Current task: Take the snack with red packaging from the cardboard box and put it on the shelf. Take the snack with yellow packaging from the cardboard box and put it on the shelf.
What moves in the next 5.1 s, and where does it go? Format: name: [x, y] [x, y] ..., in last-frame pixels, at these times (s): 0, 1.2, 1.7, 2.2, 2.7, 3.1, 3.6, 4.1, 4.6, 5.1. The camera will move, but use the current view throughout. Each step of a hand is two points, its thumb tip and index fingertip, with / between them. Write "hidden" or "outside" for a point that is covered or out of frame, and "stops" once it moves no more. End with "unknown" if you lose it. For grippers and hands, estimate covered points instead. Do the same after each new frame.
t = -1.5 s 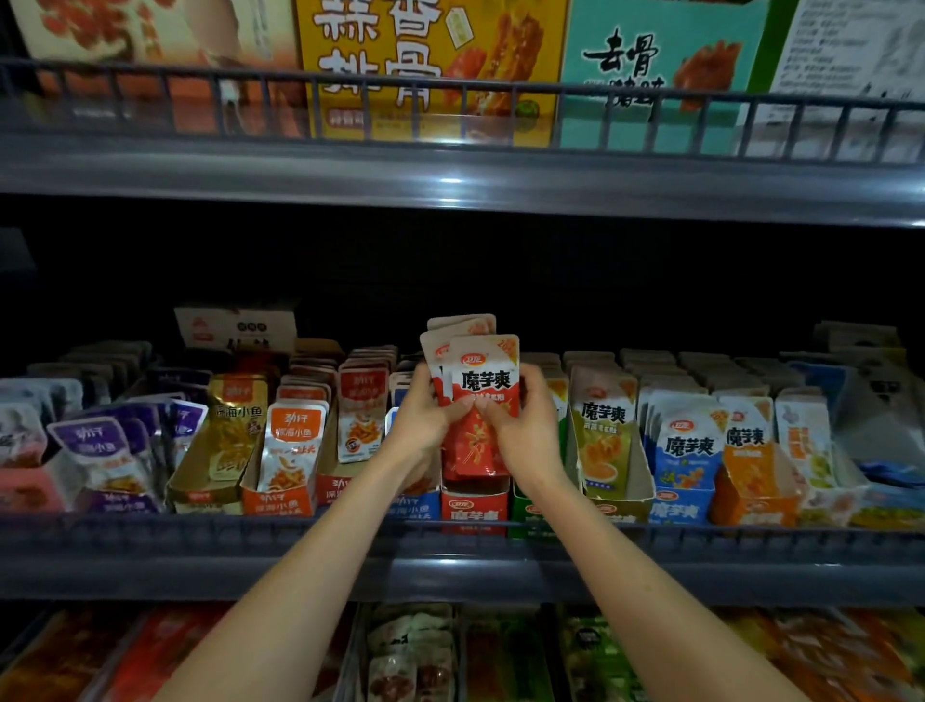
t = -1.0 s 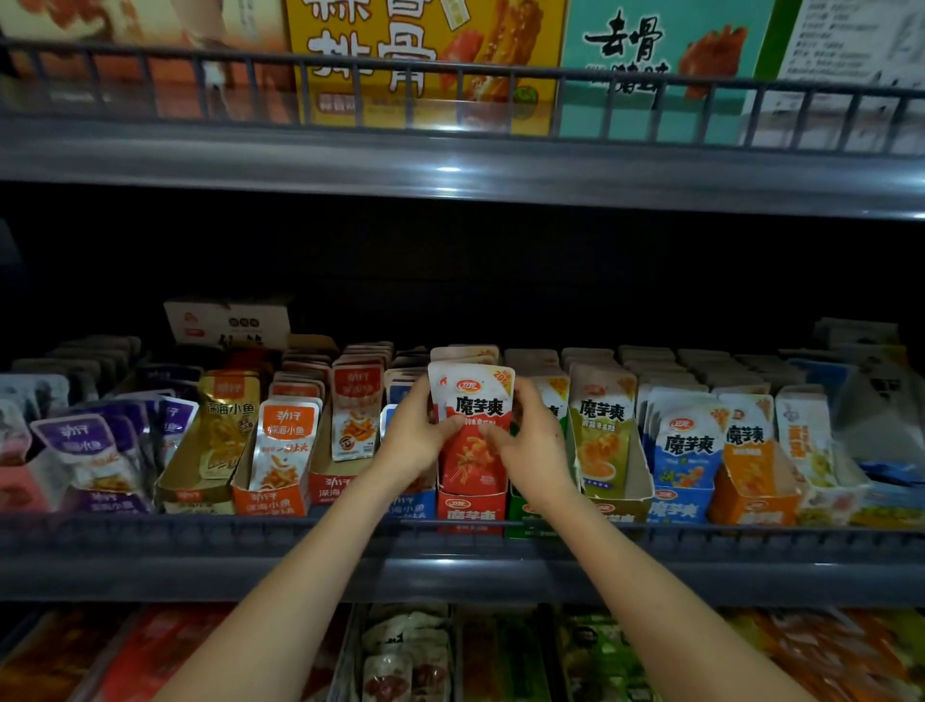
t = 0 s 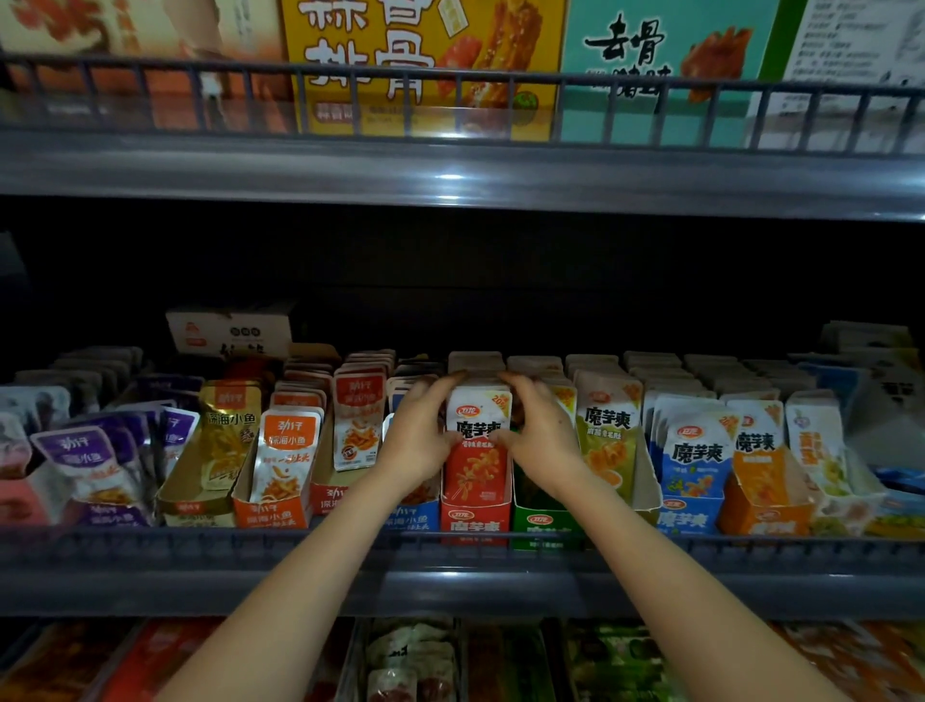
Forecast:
red and white snack packets: [477, 446] [463, 423] stops
left hand: [458, 430]/[460, 366] [516, 680]/[527, 668] outside outside outside outside outside outside outside outside
right hand: [492, 427]/[499, 369] outside/[627, 701] outside outside outside outside outside outside outside outside

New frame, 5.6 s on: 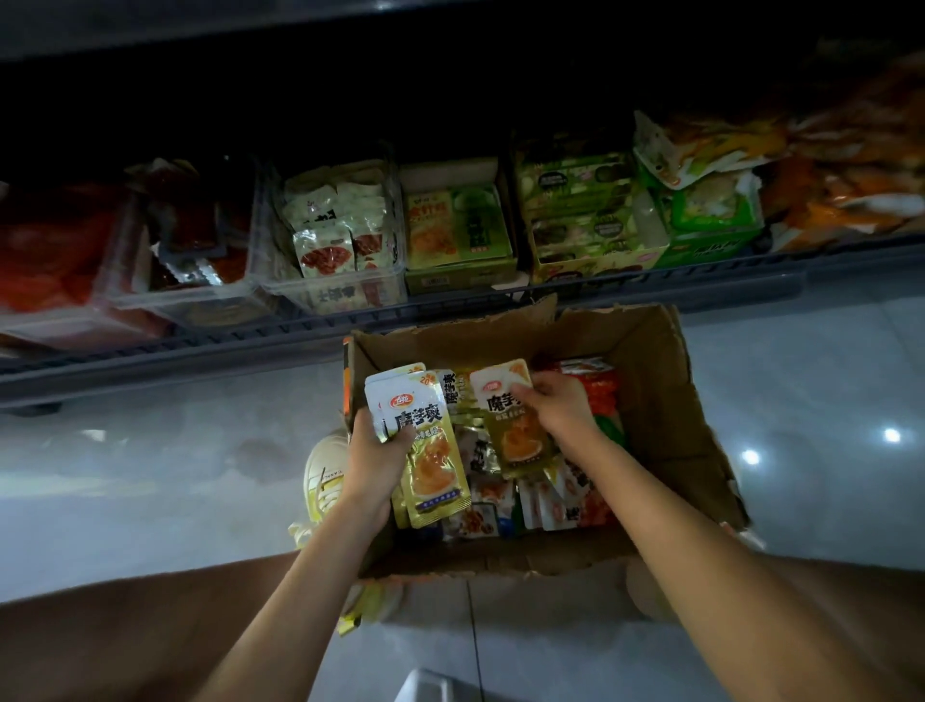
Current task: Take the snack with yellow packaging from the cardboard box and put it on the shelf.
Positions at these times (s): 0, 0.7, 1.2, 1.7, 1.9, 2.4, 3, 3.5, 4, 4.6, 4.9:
stack of yellow snack packets: [421, 446] [180, 51] outside outside outside outside outside outside outside outside outside
single yellow snack packet: [512, 417] outside hidden outside outside outside outside outside outside hidden hidden
left hand: [409, 424]/[395, 406] outside outside unknown
right hand: [510, 384]/[513, 397] outside unknown

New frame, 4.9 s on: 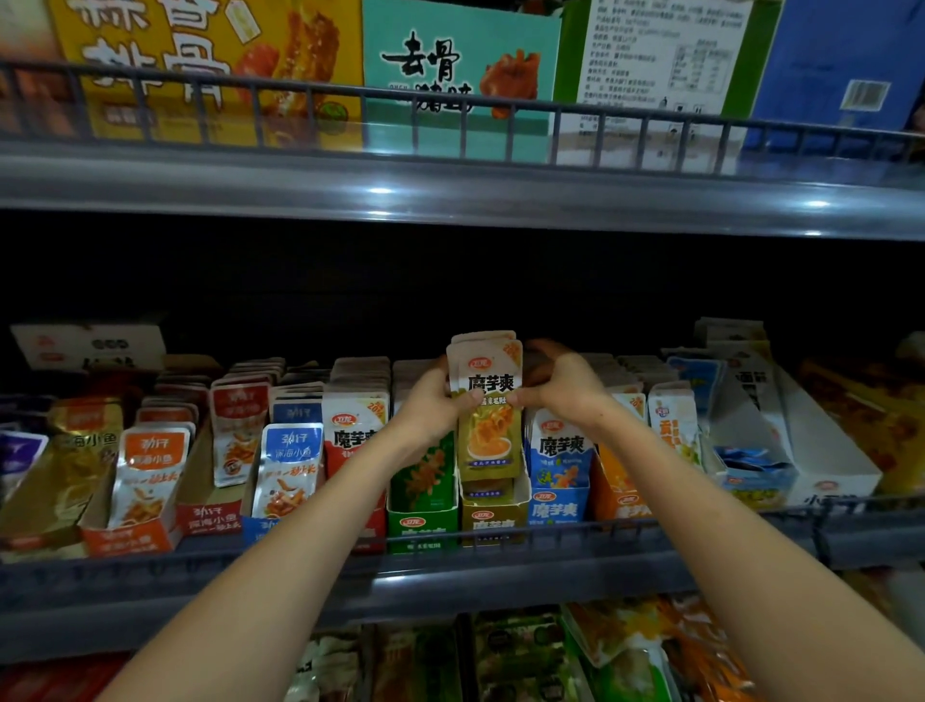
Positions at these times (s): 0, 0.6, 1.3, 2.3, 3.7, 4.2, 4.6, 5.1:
stack of yellow snack packets: [487, 407] [492, 445] stops
left hand: [480, 388]/[475, 371] [481, 432]/[468, 393] [463, 451]/[463, 435] outside outside outside outside outside/[496, 675]
right hand: [498, 400]/[508, 356] [505, 407]/[503, 390] [572, 432]/[566, 419] outside outside outside outside outside/[522, 701]

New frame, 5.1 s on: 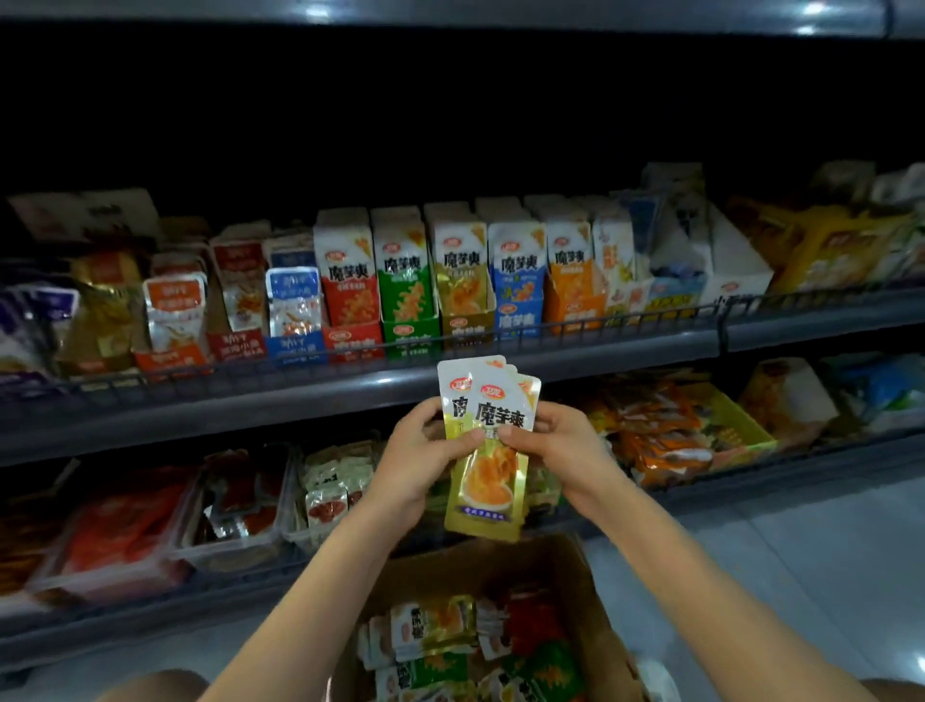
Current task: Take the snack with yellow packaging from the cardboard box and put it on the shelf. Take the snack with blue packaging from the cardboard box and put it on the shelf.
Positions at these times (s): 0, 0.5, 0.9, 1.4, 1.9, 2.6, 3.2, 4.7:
bunch of yellow snack packets: [488, 449] [478, 242] [461, 251] [463, 273] stops
blue and white snack packets: outside outside outside outside outside outside outside [429, 631]
left hand: [486, 431]/[472, 402] [431, 247]/[414, 202] [432, 254]/[428, 204] [441, 268]/[433, 226] [446, 238]/[447, 231] [422, 264]/[419, 246] [359, 599]/[362, 585] [419, 627]/[412, 622]
right hand: [496, 429]/[491, 414] [490, 231]/[494, 217] [467, 243]/[469, 228] [465, 268]/[472, 241] [478, 247]/[467, 215] [490, 259]/[486, 230] [480, 620]/[476, 613] [459, 637]/[463, 630]

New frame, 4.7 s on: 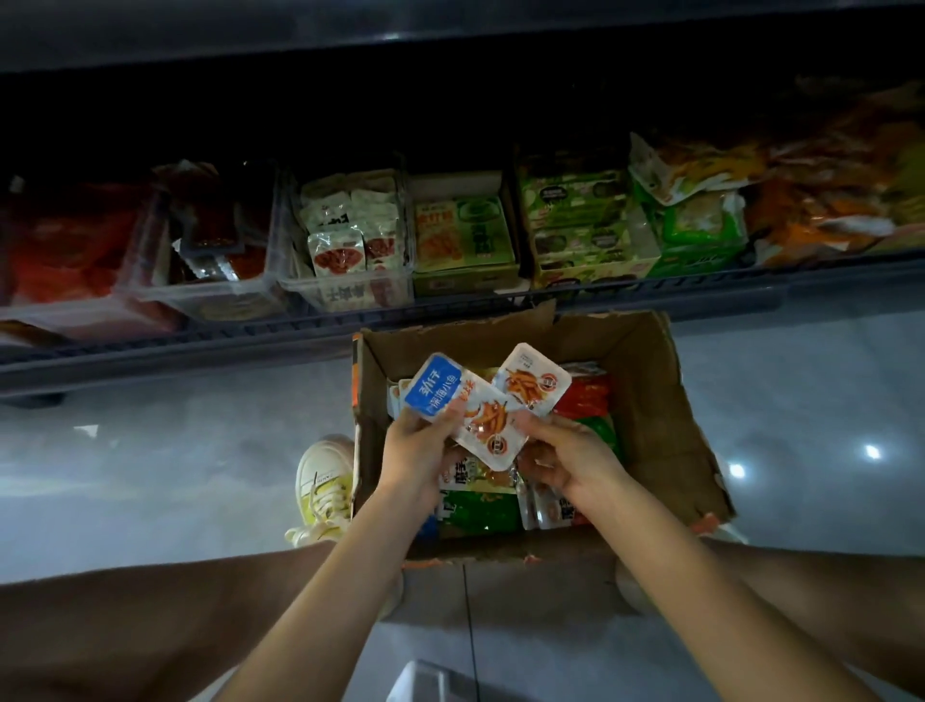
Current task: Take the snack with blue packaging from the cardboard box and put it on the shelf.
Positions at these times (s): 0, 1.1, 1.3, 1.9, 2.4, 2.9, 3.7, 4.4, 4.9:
blue and white snack packets: [474, 407] [449, 440] [438, 433] [330, 423] [332, 405] [460, 342] [865, 25] outside hidden
left hand: [463, 403]/[453, 396] [434, 428]/[424, 407] [432, 422]/[424, 407] [325, 419]/[313, 403] [329, 399]/[316, 386] [443, 345]/[427, 327] [688, 47]/[717, 42] outside outside
right hand: [511, 416]/[516, 410] [474, 423]/[482, 424] [456, 430]/[463, 439] [436, 466]/[441, 463] [462, 414]/[463, 422] [524, 337]/[532, 335] [752, 88]/[786, 9] outside outside

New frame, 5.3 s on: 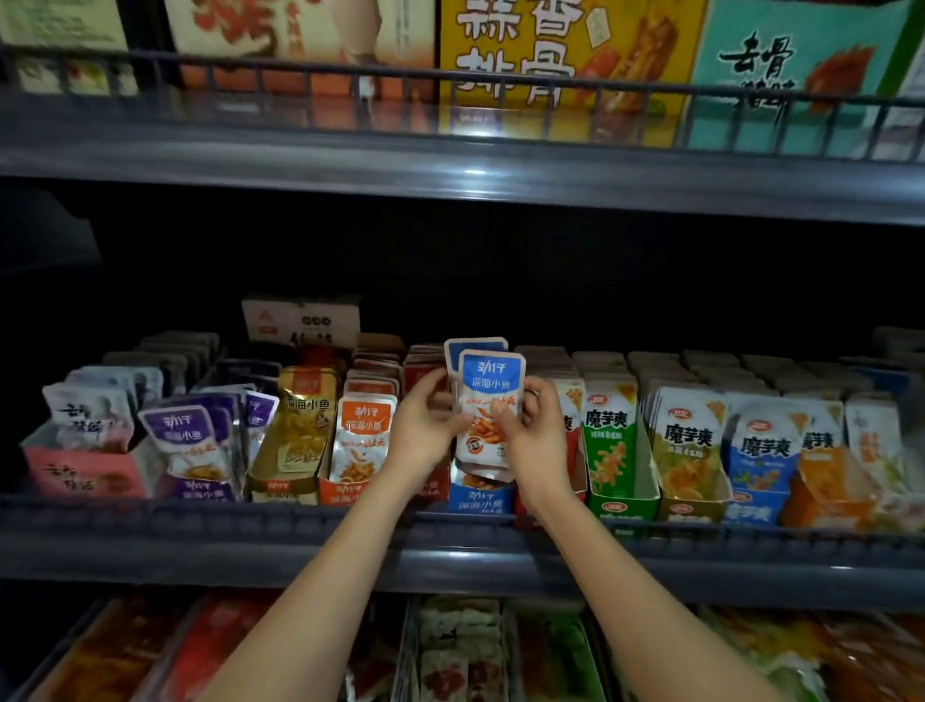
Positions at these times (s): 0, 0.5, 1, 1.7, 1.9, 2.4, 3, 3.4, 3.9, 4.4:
blue and white snack packets: [486, 410] [481, 428] [485, 448] [483, 451] [485, 448] [485, 447] [483, 448] [482, 443] [480, 420] [481, 429]
blue snack display box: [478, 501] [478, 501] [478, 501] [478, 501] [478, 501] [478, 501] [478, 501] [478, 501] [480, 474] [478, 475]
left hand: [470, 416]/[452, 370] [470, 436]/[459, 397] [482, 438]/[475, 390] [471, 432]/[470, 407] [482, 428]/[459, 381] [486, 418]/[471, 392] [485, 419]/[477, 414] [476, 404]/[473, 407] [473, 384]/[468, 374] [479, 397]/[469, 373]
right hand: [492, 402]/[509, 385] [489, 441]/[500, 369] [509, 441]/[505, 408] [498, 439]/[496, 414] [502, 433]/[504, 402] [510, 423]/[508, 411] [510, 421]/[508, 407] [514, 421]/[509, 402] [500, 427]/[495, 405] [493, 437]/[488, 420]

